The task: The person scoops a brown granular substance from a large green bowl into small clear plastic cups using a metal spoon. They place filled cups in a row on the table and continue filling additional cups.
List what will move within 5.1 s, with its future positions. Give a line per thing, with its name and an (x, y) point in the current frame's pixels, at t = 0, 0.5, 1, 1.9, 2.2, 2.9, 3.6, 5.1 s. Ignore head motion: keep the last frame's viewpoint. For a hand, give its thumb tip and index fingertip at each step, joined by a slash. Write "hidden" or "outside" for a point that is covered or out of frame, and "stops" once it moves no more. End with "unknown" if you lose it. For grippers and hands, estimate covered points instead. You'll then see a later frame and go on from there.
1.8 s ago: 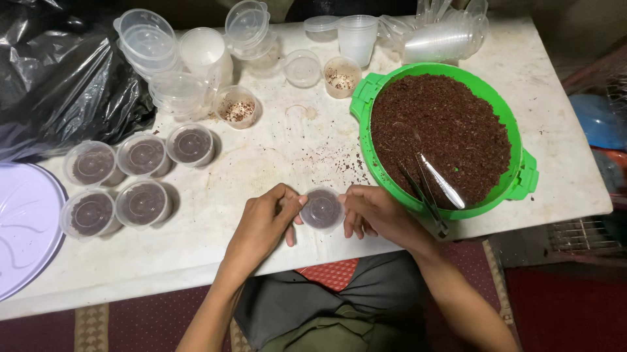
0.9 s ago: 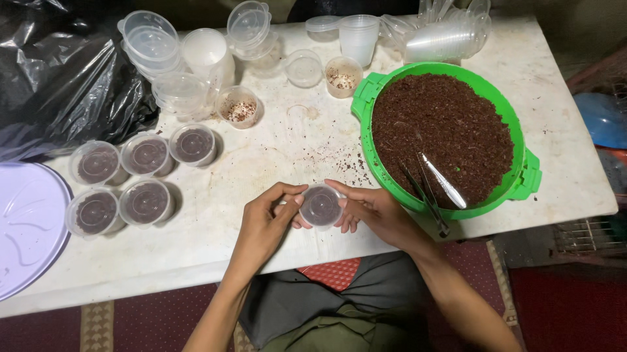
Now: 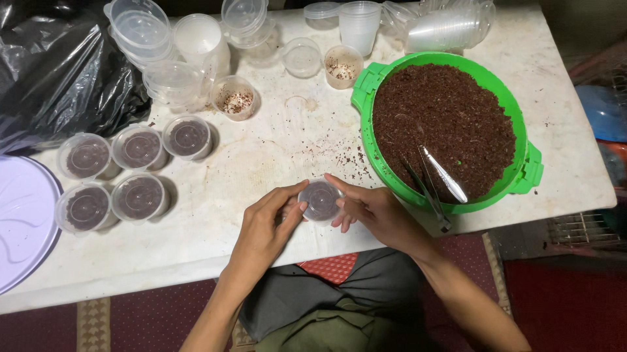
left hand: (308, 204)/(310, 185) (312, 213)/(309, 187) (315, 215)/(309, 186) (316, 216)/(311, 186) (315, 214)/(307, 183) (326, 222)/(308, 184) (318, 217)/(308, 185) (318, 169)/(310, 185)
right hand: (340, 203)/(326, 178) (339, 205)/(326, 175) (330, 219)/(329, 177) (325, 226)/(326, 176) (333, 230)/(331, 175) (335, 219)/(328, 181) (338, 206)/(331, 176) (331, 174)/(329, 182)

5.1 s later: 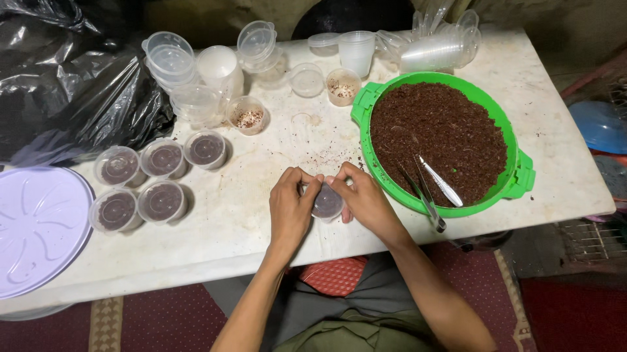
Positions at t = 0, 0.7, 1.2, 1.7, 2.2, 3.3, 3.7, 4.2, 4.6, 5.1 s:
lidded clear cup of brown granules: (326, 201) (325, 199) (327, 202) (325, 203) (323, 205) (267, 190) (224, 190) (212, 193) stops
left hand: (321, 175)/(314, 190) (310, 189)/(316, 181) (316, 200)/(318, 179) (322, 221)/(316, 183) (327, 202)/(314, 195) (243, 213)/(237, 189) (208, 222)/(197, 197) (201, 223)/(186, 201) (199, 221)/(185, 202) (197, 219)/(193, 205)
right hand: (333, 180)/(332, 188) (341, 192)/(336, 185) (338, 210)/(334, 185) (338, 214)/(333, 182) (331, 202)/(336, 195) (280, 208)/(279, 180) (235, 207)/(235, 178) (223, 212)/(226, 182) stops

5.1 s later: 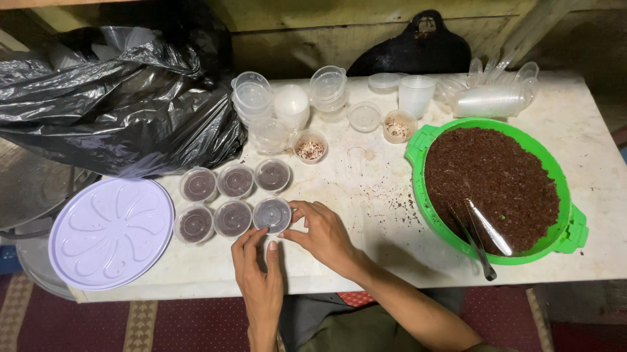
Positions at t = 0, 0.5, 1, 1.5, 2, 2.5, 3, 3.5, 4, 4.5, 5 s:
clear hinged-lid cup with pale flakes: (311, 149) (311, 149) (311, 149) (317, 146) (338, 173) (365, 209) (373, 224) (374, 226) (376, 228) (380, 234) (381, 233)
metal tweezers: (473, 243) (473, 243) (473, 243) (473, 243) (473, 243) (473, 243) (473, 243) (479, 233) (495, 218) (497, 226) (516, 236)
left hand: (270, 244)/(266, 230) (284, 248)/(271, 237) (344, 209)/(330, 187) (333, 179)/(303, 156) (350, 195)/(325, 168) (381, 230)/(356, 197) (387, 249)/(369, 215) (387, 251)/(371, 219) (387, 253)/(372, 219) (395, 262)/(374, 206) (389, 256)/(369, 206)
right hand: (281, 235)/(287, 207) (307, 216)/(308, 199) (347, 185)/(344, 176) (341, 166)/(342, 135) (360, 184)/(360, 164) (389, 221)/(389, 201) (421, 236)/(429, 215) (487, 256)/(496, 238) (479, 214)/(485, 206) (478, 223)/(487, 214) (505, 236)/(512, 225)

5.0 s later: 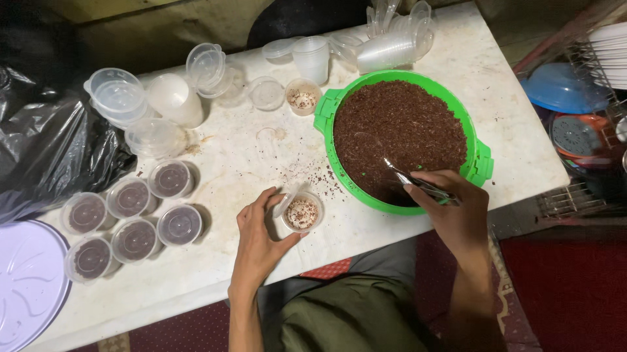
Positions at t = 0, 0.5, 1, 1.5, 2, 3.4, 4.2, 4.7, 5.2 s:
metal tweezers: (419, 186) (416, 179) (400, 170) (395, 175) (415, 180) (350, 213) (344, 208) (343, 213) (345, 215)
left hand: (306, 235)/(276, 189) (307, 235)/(285, 191) (307, 235)/(287, 196) (307, 234)/(287, 194) (307, 236)/(285, 194) (309, 227)/(291, 195) stops
right hand: (409, 188)/(413, 176) (399, 179)/(401, 169) (382, 169)/(384, 160) (377, 173)/(378, 166) (394, 174)/(398, 170) (328, 215)/(325, 201) (334, 208)/(326, 203) (328, 216)/(324, 204) (329, 215)/(322, 200)

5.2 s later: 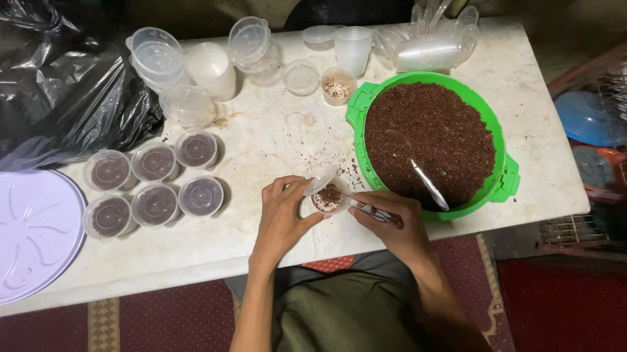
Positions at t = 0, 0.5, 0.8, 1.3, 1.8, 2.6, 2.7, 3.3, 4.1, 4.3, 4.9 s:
metal tweezers: (370, 209) (374, 211) (372, 207) (369, 207) (372, 213) (361, 214) (361, 216) (360, 216) (364, 225) (371, 226) (359, 214)
right hand: (354, 208)/(350, 192) (354, 208)/(350, 198) (356, 203)/(350, 192) (351, 202)/(345, 195) (352, 201)/(342, 197) (347, 206)/(337, 203) (344, 207)/(335, 204) (344, 206)/(334, 206) (349, 208)/(341, 208) (351, 212)/(346, 210) (338, 203)/(343, 218)

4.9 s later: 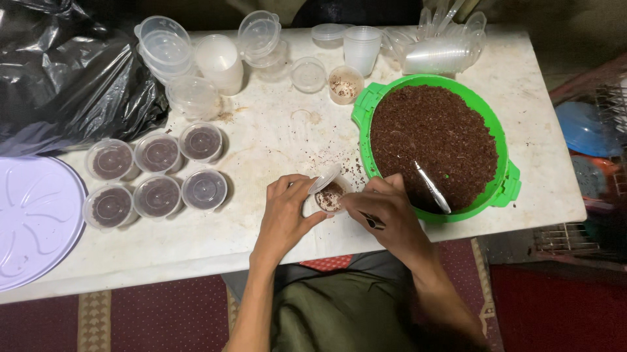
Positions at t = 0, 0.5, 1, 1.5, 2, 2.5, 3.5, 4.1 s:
metal tweezers: (364, 214) (376, 214) (364, 223) (363, 226) (370, 223) (365, 223) (357, 229) (368, 224)
right hand: (343, 202)/(348, 217) (356, 203)/(349, 205) (345, 208)/(341, 213) (346, 210)/(338, 216) (355, 201)/(352, 218) (350, 203)/(348, 216) (344, 211)/(334, 215) (353, 209)/(348, 219)

